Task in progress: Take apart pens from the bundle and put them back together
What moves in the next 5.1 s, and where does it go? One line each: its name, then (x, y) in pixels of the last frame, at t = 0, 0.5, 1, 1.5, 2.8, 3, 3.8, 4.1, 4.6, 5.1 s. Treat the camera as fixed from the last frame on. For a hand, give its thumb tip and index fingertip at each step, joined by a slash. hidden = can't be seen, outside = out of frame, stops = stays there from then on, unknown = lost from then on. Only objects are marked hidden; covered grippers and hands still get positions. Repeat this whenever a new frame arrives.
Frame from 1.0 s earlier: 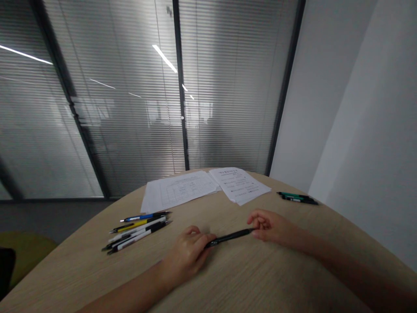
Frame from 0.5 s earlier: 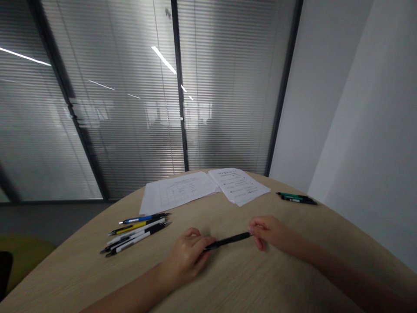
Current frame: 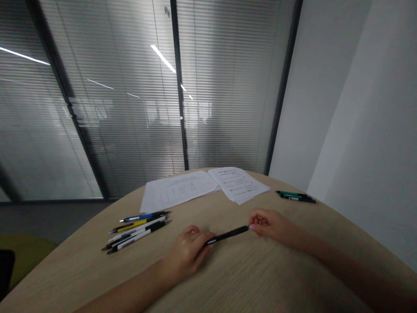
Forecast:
black click pen: (225, 236) (226, 236) (226, 236) (226, 236) (221, 228) (221, 230) (225, 236) stops
small metal pen tip cone: (251, 227) (251, 227) (251, 228) (250, 229) (244, 219) (245, 221) (249, 228) stops
right hand: (250, 228)/(251, 229) (249, 232)/(249, 228) (249, 231)/(247, 227) (249, 225)/(256, 239) (263, 215)/(259, 214) (264, 216)/(261, 217) (248, 226)/(255, 238) (249, 231)/(246, 229) stops

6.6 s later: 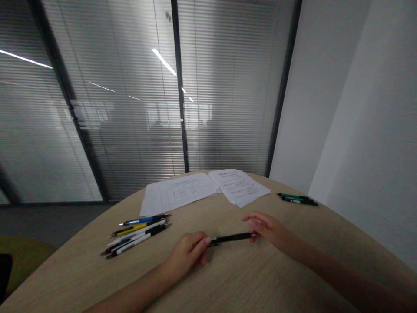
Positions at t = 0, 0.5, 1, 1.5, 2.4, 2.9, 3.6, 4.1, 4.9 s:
black click pen: (227, 238) (227, 237) (225, 234) (220, 227) (218, 224) (219, 225) (221, 229) (220, 227) (225, 232)
small metal pen tip cone: (253, 235) (253, 233) (252, 228) (260, 211) (259, 228) stops
tiny pen spring: hidden hidden hidden hidden (263, 218) (251, 215) (249, 219) (253, 215) (250, 222)
left hand: (211, 237)/(206, 257) (210, 237)/(205, 257) (209, 233)/(205, 254) (207, 227)/(204, 244) (205, 223)/(204, 242) (207, 225)/(206, 242) (209, 227)/(206, 244) (207, 227)/(205, 243) (212, 237)/(208, 250)
right hand: (248, 224)/(242, 224) (249, 222)/(242, 224) (252, 232)/(247, 223) (258, 215)/(254, 207) (266, 215)/(264, 218) (258, 216)/(253, 217) (257, 220)/(252, 221) (260, 214)/(255, 216) (255, 223)/(250, 225)

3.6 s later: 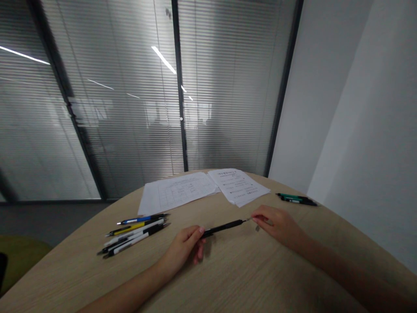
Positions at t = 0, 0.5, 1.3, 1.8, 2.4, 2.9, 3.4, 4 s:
black click pen: (220, 229) (219, 227) (223, 232) (225, 239) (220, 229) (219, 230) (221, 233) (223, 236)
small metal pen tip cone: (257, 229) (257, 229) (257, 229) hidden hidden (257, 212) (252, 215) (252, 221)
tiny pen spring: (248, 219) (251, 214) (249, 222) (251, 225) (241, 211) (240, 212) (246, 218) (248, 224)
left hand: (207, 227)/(204, 244) (206, 227)/(204, 243) (211, 237)/(206, 250) (211, 253)/(213, 251) (211, 243)/(207, 245) (211, 243)/(207, 244) (212, 246)/(208, 247) (210, 247)/(209, 246)
right hand: (255, 219)/(251, 221) (259, 214)/(254, 216) (253, 223)/(249, 225) (246, 228)/(244, 227) (255, 225)/(250, 218) (254, 215)/(251, 215) (250, 217)/(247, 216) (253, 224)/(247, 223)

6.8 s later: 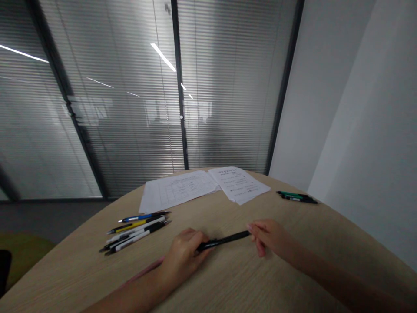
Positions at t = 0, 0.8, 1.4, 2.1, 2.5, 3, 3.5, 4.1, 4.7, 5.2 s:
black click pen: (225, 240) (224, 234) (224, 238) (225, 239) (225, 239) (224, 239) (225, 240) (229, 246) (298, 208) (296, 200)
left hand: (210, 245)/(208, 248) (206, 242)/(206, 242) (208, 244)/(207, 246) (208, 244)/(208, 244) (207, 244)/(207, 243) (209, 243)/(208, 245) (210, 245)/(207, 247) (218, 254)/(216, 252) (213, 246)/(215, 252) (210, 247)/(212, 252)
right hand: (246, 226)/(252, 243) (252, 231)/(248, 224) (249, 225)/(257, 244) (250, 227)/(255, 242) (250, 231)/(255, 241) (251, 233)/(253, 237) (249, 231)/(256, 246) (240, 248)/(240, 249) (314, 210)/(304, 210) (306, 202)/(299, 203)

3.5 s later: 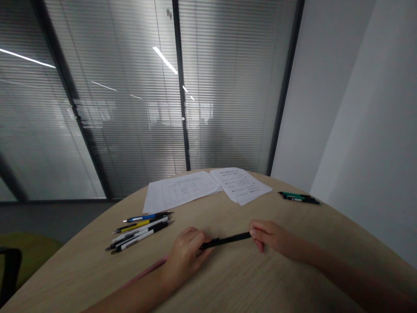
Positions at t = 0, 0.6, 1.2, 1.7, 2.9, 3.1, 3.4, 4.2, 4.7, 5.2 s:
black click pen: (227, 240) (231, 246) (300, 209) (298, 200) (298, 201) (298, 201) (298, 201) (298, 201) (293, 201) (292, 208)
left hand: (213, 244)/(209, 246) (220, 253)/(218, 251) (215, 246)/(217, 251) (213, 246)/(215, 252) (211, 247)/(214, 252) (210, 248)/(213, 253) (210, 248)/(213, 253) (211, 247)/(215, 252) stops
right hand: (251, 231)/(258, 245) (241, 247)/(242, 248) (316, 210)/(306, 210) (308, 202)/(301, 203) (330, 187)/(317, 188) (325, 185)/(312, 185) (324, 185)/(309, 186) (325, 182)/(308, 185) (293, 201)/(288, 201) (287, 210)/(285, 210)

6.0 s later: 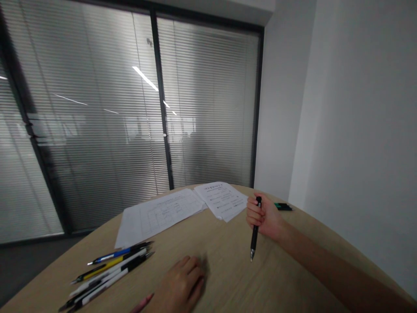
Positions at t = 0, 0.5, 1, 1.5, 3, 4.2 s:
black click pen: (255, 228) (256, 218) (270, 210) (274, 209) (268, 208) (271, 211)
small metal pen tip cone: (251, 256) (265, 241) hidden hidden hidden hidden
right hand: (252, 192)/(259, 205) (249, 190)/(243, 204) (267, 211)/(260, 210) (273, 211)/(269, 208) (266, 205)/(266, 201) (269, 206)/(266, 200)

